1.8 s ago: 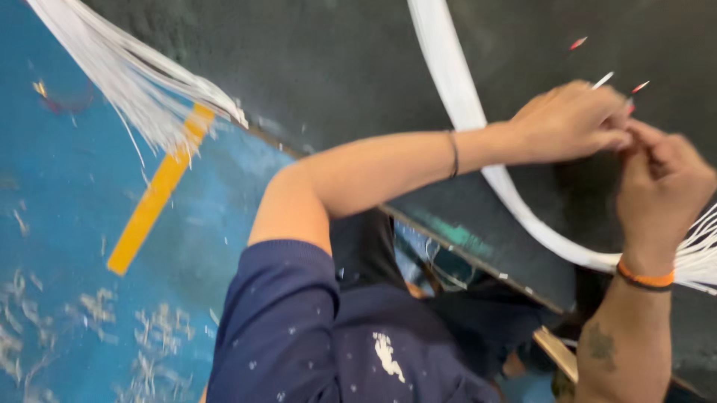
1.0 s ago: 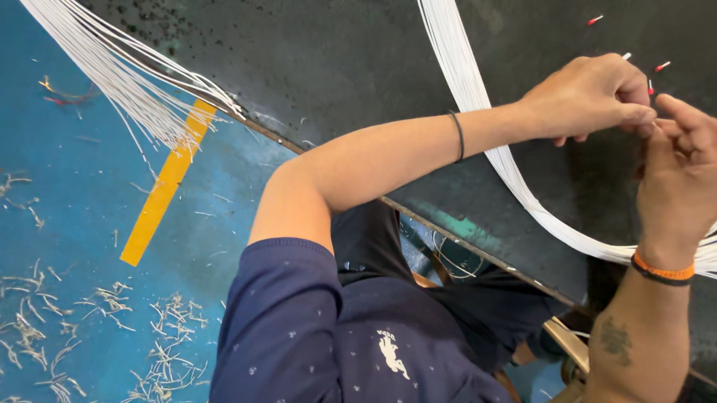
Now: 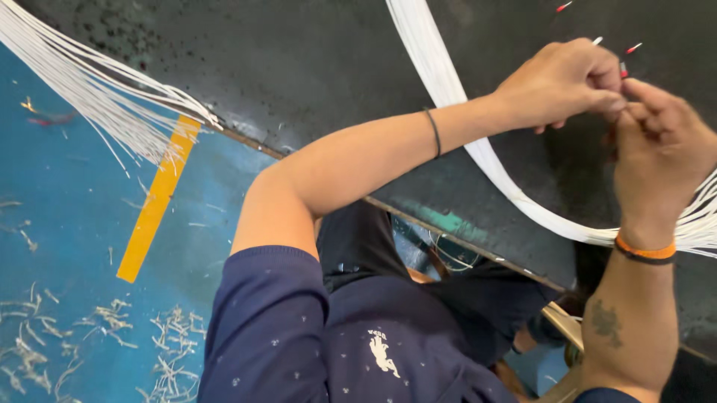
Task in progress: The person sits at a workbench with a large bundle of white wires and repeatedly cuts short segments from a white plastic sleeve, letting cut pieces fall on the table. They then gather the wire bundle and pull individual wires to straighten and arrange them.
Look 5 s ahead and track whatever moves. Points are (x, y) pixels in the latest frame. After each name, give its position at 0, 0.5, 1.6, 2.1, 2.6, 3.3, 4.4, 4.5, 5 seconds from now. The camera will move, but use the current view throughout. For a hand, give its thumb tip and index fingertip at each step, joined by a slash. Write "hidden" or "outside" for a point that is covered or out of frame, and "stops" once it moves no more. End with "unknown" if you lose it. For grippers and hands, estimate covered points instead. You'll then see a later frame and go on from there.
long white plastic sleeve: (622, 105) (614, 106) (613, 106) (596, 107) (559, 149) (604, 121) (620, 105) (620, 108) (620, 119)
left hand: (620, 100)/(609, 100) (615, 90)/(605, 97) (598, 87)/(585, 105) (589, 98)/(578, 107) (581, 67)/(565, 83) (608, 109)/(597, 118) (611, 93)/(596, 102) (611, 96)/(596, 106) (610, 112)/(599, 122)
right hand: (622, 111)/(627, 93) (611, 109)/(606, 108) (624, 112)/(624, 104) (604, 113)/(604, 120) (578, 156)/(577, 150) (600, 118)/(620, 103) (633, 113)/(632, 123) (633, 117)/(630, 124) (627, 126)/(624, 122)

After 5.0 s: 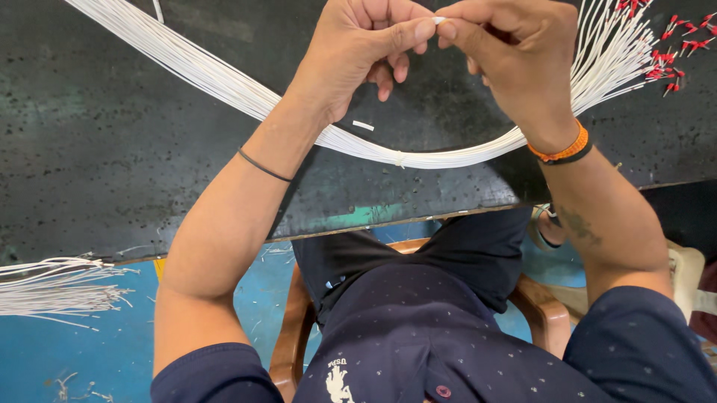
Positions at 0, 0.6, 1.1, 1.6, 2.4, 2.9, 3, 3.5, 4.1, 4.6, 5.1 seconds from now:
long white plastic sleeve: (439, 20) (446, 51) (442, 41) (447, 34) (435, 62) (465, 63) (457, 59) (449, 48) (455, 50) (450, 105) (469, 49)
left hand: (423, 22)/(427, 33) (396, 8)/(386, 27) (428, 29)/(427, 43) (420, 27)/(421, 38) (425, 34)/(420, 52) (405, 18)/(396, 31) (418, 30)/(412, 43) (425, 33)/(427, 40) (437, 47)/(432, 56) (422, 37)/(417, 54) (401, 12)/(389, 30)
right hand: (449, 24)/(444, 21) (454, 55)/(459, 49) (441, 45)/(462, 41) (460, 41)/(456, 30) (447, 75)/(439, 72) (468, 70)/(467, 46) (457, 66)/(467, 30) (454, 62)/(457, 39) (462, 54)/(460, 42) (462, 111)/(458, 110) (468, 58)/(472, 46)

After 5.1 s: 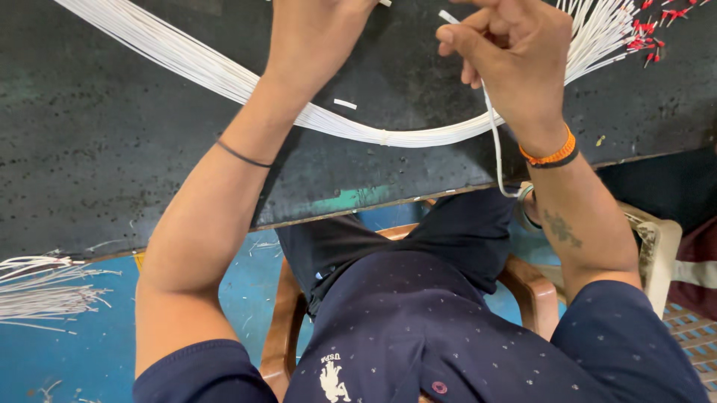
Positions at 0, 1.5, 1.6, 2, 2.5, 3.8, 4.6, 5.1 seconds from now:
long white plastic sleeve: (449, 18) (427, 60) (392, 142) (442, 35) (439, 32) (439, 39) (449, 34) (425, 74)
left hand: outside/(367, 2) (399, 18)/(385, 30) unknown
right hand: (450, 28)/(453, 15) (421, 80)/(422, 79) (414, 121)/(410, 120) (441, 50)/(445, 32) (443, 47)/(450, 31) (444, 52)/(453, 26) (456, 40)/(453, 35) (434, 82)/(429, 84)

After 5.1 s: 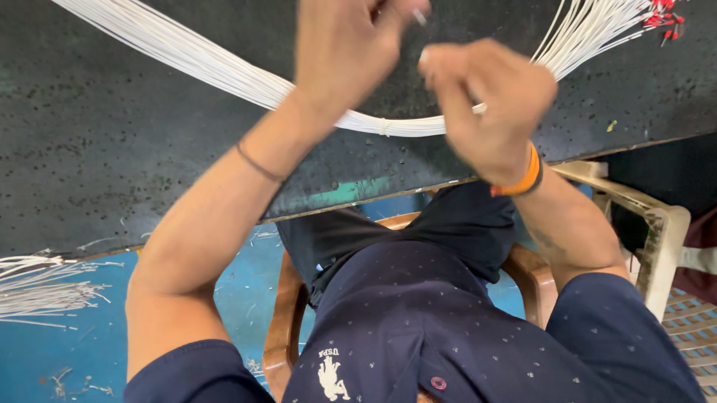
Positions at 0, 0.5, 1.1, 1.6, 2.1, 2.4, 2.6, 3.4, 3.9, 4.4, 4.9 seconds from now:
long white plastic sleeve: (425, 56) (449, 18) (445, 17) (443, 17) (405, 85) (438, 29) (443, 18) (452, 22) (421, 71) (455, 23) (450, 34)
right hand: (434, 64)/(428, 67) (449, 26)/(457, 13) (458, 28)/(455, 19) (453, 24)/(449, 19) (427, 78)/(419, 75) (444, 37)/(444, 28) (451, 27)/(458, 6) (461, 28)/(456, 16) (426, 81)/(419, 81) (455, 30)/(464, 15) (450, 39)/(461, 24)

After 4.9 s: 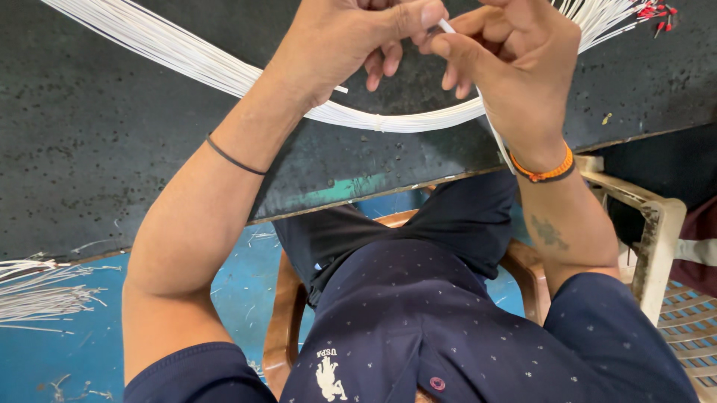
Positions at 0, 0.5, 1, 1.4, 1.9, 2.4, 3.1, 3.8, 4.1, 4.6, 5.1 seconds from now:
long white plastic sleeve: (447, 27) (455, 12) (455, 19) (444, 24) (438, 27) (436, 9) outside (446, 10) (459, 15) (449, 24) (454, 29)
left hand: (427, 11)/(431, 23) (418, 2)/(415, 19) (428, 9)/(427, 23) (413, 5)/(412, 25) (422, 5)/(426, 22) outside/(431, 5) outside (431, 1)/(435, 2) (428, 1)/outside (424, 6)/(429, 10) (431, 12)/(438, 12)
right hand: (447, 32)/(458, 16) (469, 22)/(462, 26) (465, 23)/(457, 28) (459, 27)/(457, 13) (456, 35)/(456, 20) (443, 19)/(442, 19) outside (456, 12)/(453, 3) (464, 24)/outside (459, 39)/(466, 13) (470, 37)/(463, 46)

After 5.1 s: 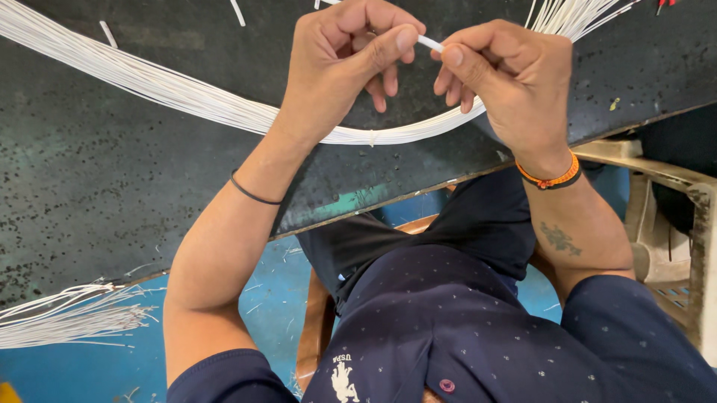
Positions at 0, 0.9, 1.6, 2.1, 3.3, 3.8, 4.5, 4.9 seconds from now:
long white plastic sleeve: (431, 44) (429, 50) (372, 167) (434, 36) (431, 36) (427, 52) (432, 45) (413, 43)
left hand: (404, 34)/(413, 32) (417, 52)/(418, 48) outside/(351, 1) (385, 16)/(384, 16) (404, 34)/(416, 38) (404, 36)/(413, 44) (409, 49)/(420, 43) (403, 34)/(406, 38)
right hand: (450, 48)/(445, 57) (441, 55)/(438, 57) (396, 142)/(392, 151) (441, 49)/outside (444, 43)/(440, 41) (441, 55)/(437, 51) (444, 50)/(440, 48) (420, 54)/(417, 52)

